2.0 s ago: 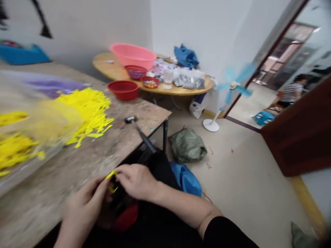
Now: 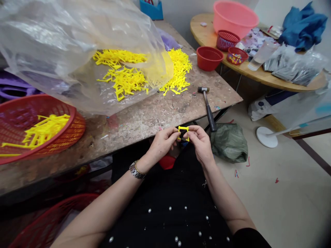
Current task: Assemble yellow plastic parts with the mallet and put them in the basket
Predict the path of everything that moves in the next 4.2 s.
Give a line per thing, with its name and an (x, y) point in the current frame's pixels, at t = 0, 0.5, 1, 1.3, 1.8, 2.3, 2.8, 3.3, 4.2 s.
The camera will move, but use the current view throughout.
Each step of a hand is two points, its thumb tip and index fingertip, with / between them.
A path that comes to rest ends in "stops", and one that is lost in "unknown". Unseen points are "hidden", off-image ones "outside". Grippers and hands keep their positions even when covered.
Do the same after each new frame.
black-handled mallet: (208, 107) (208, 107) (208, 107) (207, 108) (208, 108) (198, 112) (189, 121) (191, 119) (192, 114)
yellow U-shaped plastic assembly: (184, 131) (184, 131) (168, 114) (168, 110) (170, 112) stops
left hand: (180, 133)/(180, 138) (180, 132)/(180, 137) (161, 115)/(163, 118) (162, 110)/(163, 113) (166, 112)/(166, 115) (166, 114)/(167, 117) stops
right hand: (188, 132)/(188, 129) (188, 133)/(188, 129) (209, 123)/(205, 120) (212, 117)/(212, 116) (209, 117)/(210, 119) (208, 135)/(206, 127) (203, 144)/(200, 133) (205, 144)/(202, 130) (204, 145)/(201, 129)

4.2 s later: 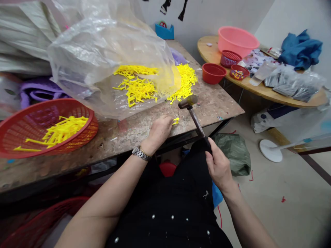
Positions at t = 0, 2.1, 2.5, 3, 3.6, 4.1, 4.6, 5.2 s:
black-handled mallet: (197, 123) (214, 118) stops
thin yellow plastic part: hidden hidden hidden (184, 105) (175, 121) (185, 117) stops
left hand: (172, 122)/(172, 126) (69, 108)/(73, 104) (149, 126)/(153, 126) (157, 121)/(161, 115) (171, 123)/(170, 130) (164, 109)/(165, 110) (153, 99)/(154, 101) (157, 100)/(159, 104)
right hand: (206, 153)/(205, 138) (189, 108)/(186, 106) (186, 102)/(184, 103) (186, 106)/(183, 106) (176, 120)/(177, 119) (184, 116)/(184, 119) (181, 122)/(181, 123) (182, 121)/(180, 124)

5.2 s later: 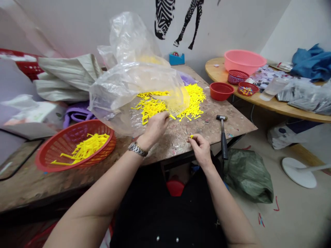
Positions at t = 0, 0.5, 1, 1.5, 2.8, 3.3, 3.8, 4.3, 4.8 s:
thin yellow plastic part: (192, 136) (192, 141) (196, 146) (197, 148) (196, 150) stops
yellow L-shaped plastic part: (172, 116) (186, 141) (188, 147) (187, 149) (190, 150) (190, 151) (191, 152) stops
left hand: (167, 118)/(169, 121) (180, 142)/(182, 145) (189, 149)/(190, 151) (187, 150)/(188, 151) (189, 152)/(190, 156) (189, 153)/(190, 156) (189, 154)/(191, 158) stops
right hand: (190, 139)/(189, 141) (190, 144)/(188, 144) (194, 148)/(191, 150) (196, 150)/(192, 150) (197, 153)/(191, 148) (196, 155)/(191, 148) stops

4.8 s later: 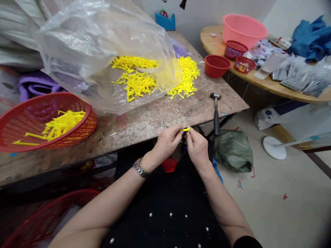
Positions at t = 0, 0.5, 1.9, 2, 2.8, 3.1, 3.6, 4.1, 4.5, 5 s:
black-handled mallet: (216, 112) (216, 112) (216, 113) (216, 113) (205, 114) (191, 120) (196, 114) (188, 122) (187, 125) (214, 117)
thin yellow plastic part: (188, 130) (188, 132) (169, 113) (169, 113) (173, 116) stops
yellow L-shaped plastic part: (185, 130) (186, 131) (168, 108) (168, 108) (172, 112) (172, 112) (172, 112) (171, 112) (171, 114) (171, 110)
left hand: (182, 133)/(184, 136) (182, 133)/(184, 137) (163, 112)/(163, 117) (162, 113)/(162, 117) (168, 114)/(168, 117) stops
right hand: (189, 134)/(184, 126) (189, 135)/(185, 129) (218, 120)/(219, 122) (215, 120)/(216, 125) (210, 138)/(212, 124) (201, 146)/(201, 131) (204, 147)/(207, 129) (200, 145)/(199, 130) (199, 147)/(197, 132) (215, 130)/(215, 122)

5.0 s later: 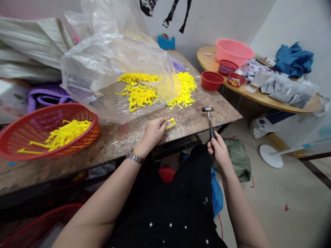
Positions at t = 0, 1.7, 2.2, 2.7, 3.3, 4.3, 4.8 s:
black-handled mallet: (210, 127) (208, 117) stops
right hand: (212, 138)/(212, 131) (188, 140)/(184, 136) (207, 131)/(203, 129) (207, 146)/(208, 135) (209, 145)/(210, 136) (212, 128)/(212, 123) (179, 120)/(175, 117)

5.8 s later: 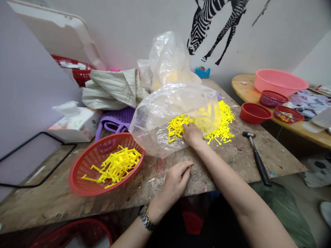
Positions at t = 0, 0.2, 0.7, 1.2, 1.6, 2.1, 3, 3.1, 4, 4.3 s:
yellow L-shaped plastic part: hidden hidden hidden (190, 128) (194, 135) (202, 169) (207, 173) (205, 171) (204, 169) (208, 173)
left hand: (188, 169)/(195, 165) (189, 169)/(196, 166) (189, 169)/(195, 166) (188, 168)/(194, 165) (187, 165)/(191, 160) (200, 173)/(201, 170) (210, 179)/(206, 185) (208, 177)/(204, 182) (207, 175)/(204, 178) (210, 179)/(209, 180)
right hand: (183, 132)/(183, 128) (185, 133)/(182, 132) (189, 133)/(184, 131) (190, 133)/(188, 133) (192, 139)/(192, 140) (204, 167)/(200, 169) (215, 165)/(210, 167) (220, 155)/(216, 156) (207, 173)/(204, 176) (212, 174)/(210, 176)

